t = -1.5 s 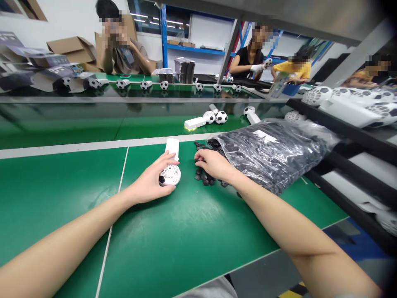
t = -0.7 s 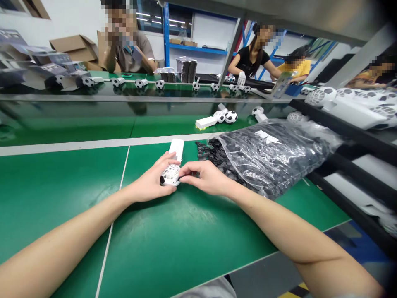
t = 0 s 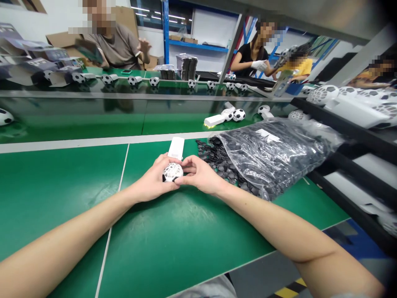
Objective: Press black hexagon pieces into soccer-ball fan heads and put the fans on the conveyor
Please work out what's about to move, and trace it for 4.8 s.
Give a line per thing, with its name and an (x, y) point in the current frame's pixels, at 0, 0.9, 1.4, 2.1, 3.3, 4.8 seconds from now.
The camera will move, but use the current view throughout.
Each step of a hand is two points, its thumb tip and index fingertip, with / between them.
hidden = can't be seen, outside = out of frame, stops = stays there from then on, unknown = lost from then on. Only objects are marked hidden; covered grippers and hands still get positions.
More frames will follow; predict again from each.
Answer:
left hand: (179, 184)/(183, 165) (170, 173)/(171, 153) (168, 179)/(175, 161) (175, 175)/(175, 162) (174, 176)/(174, 160) (175, 178)/(173, 158)
right hand: (176, 183)/(183, 166) (191, 165)/(187, 166) (180, 172)/(178, 172) (174, 173)/(180, 170) (209, 153)/(207, 153) (182, 171)/(180, 173)

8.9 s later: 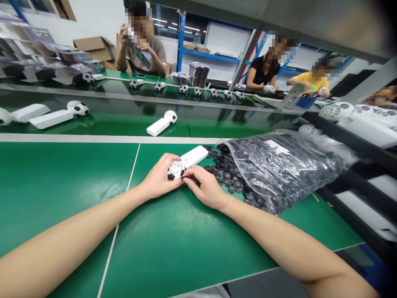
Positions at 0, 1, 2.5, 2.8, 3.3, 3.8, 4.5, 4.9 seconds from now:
white soccer-ball handheld fan: (185, 163) (186, 162) (146, 105) stops
white soccer-ball handheld fan: (22, 114) (22, 114) (22, 114) (66, 102) (91, 135) (161, 170) (172, 173) (173, 175)
black hexagon piece: hidden hidden hidden hidden hidden (187, 170) (185, 176) (183, 179)
left hand: (181, 177)/(183, 161) (182, 179)/(183, 161) (140, 108)/(135, 105) (78, 108)/(73, 104) (102, 159)/(109, 142) (171, 175)/(168, 150) (188, 183)/(186, 161) (186, 184)/(188, 162)
right hand: (187, 179)/(183, 178) (186, 178)/(184, 181) (183, 181)/(183, 186) (183, 177)/(179, 181) (182, 176)/(180, 179) (190, 171)/(189, 172) (185, 181)/(190, 179) (185, 179)/(189, 164)

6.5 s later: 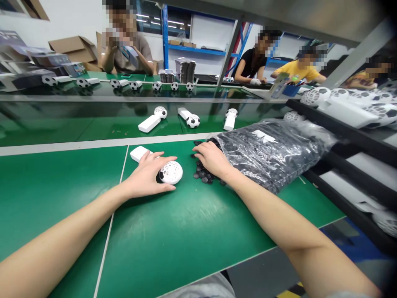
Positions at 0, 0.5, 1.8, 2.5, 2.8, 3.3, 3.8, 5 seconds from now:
white soccer-ball handheld fan: (157, 165) (157, 165) (158, 165) (164, 165) (169, 162) (169, 162) (171, 162) (171, 159)
left hand: (175, 189)/(177, 159) (178, 184)/(176, 159) (178, 183)/(176, 162) (179, 186)/(180, 164) (174, 184)/(179, 163) (170, 185)/(180, 163) (177, 184)/(181, 165) (172, 179)/(177, 163)
right hand: (196, 155)/(193, 153) (189, 158)/(183, 157) (173, 178)/(172, 163) (197, 163)/(197, 161) (196, 161)/(194, 159) (179, 178)/(177, 179) (174, 181)/(181, 177) (195, 152)/(197, 152)

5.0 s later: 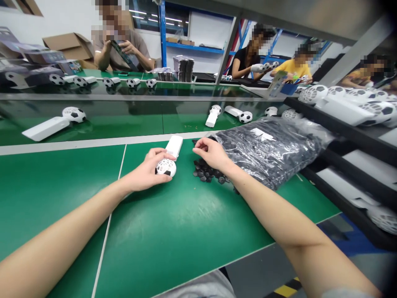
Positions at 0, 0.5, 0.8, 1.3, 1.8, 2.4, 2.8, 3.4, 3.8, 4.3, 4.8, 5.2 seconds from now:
white soccer-ball handheld fan: (169, 157) (174, 158) (175, 161) (176, 165) (177, 165) (177, 166) (177, 166) (167, 164) (166, 165) (171, 164) (172, 160) (173, 160)
right hand: (193, 151)/(196, 151) (197, 165)/(196, 164) (186, 166)/(184, 166) (179, 172)/(174, 168) (172, 177)/(168, 176) (173, 176)/(176, 175) (172, 175)/(177, 175) (178, 170)/(179, 155) (180, 169)/(183, 152) (181, 170)/(184, 151) (192, 164)/(194, 152) (196, 176)/(197, 173)

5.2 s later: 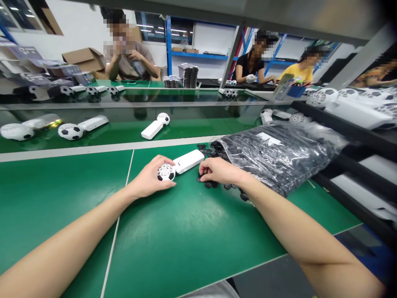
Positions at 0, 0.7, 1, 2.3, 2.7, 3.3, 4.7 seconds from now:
white soccer-ball handheld fan: (179, 166) (177, 166) (176, 165) (150, 120) (154, 119) stops
white soccer-ball fan with yellow light: (30, 128) (30, 128) (30, 128) (30, 128) (75, 115) hidden (163, 173)
left hand: (174, 183)/(175, 167) (174, 182)/(174, 166) (175, 183)/(174, 167) (154, 124)/(148, 115) (104, 116)/(95, 111) unknown
right hand: (201, 181)/(203, 178) (200, 177)/(197, 176) (196, 166)/(196, 168) (187, 170)/(184, 172) (185, 169)/(180, 172) (185, 170)/(179, 172) (180, 179)/(181, 159)

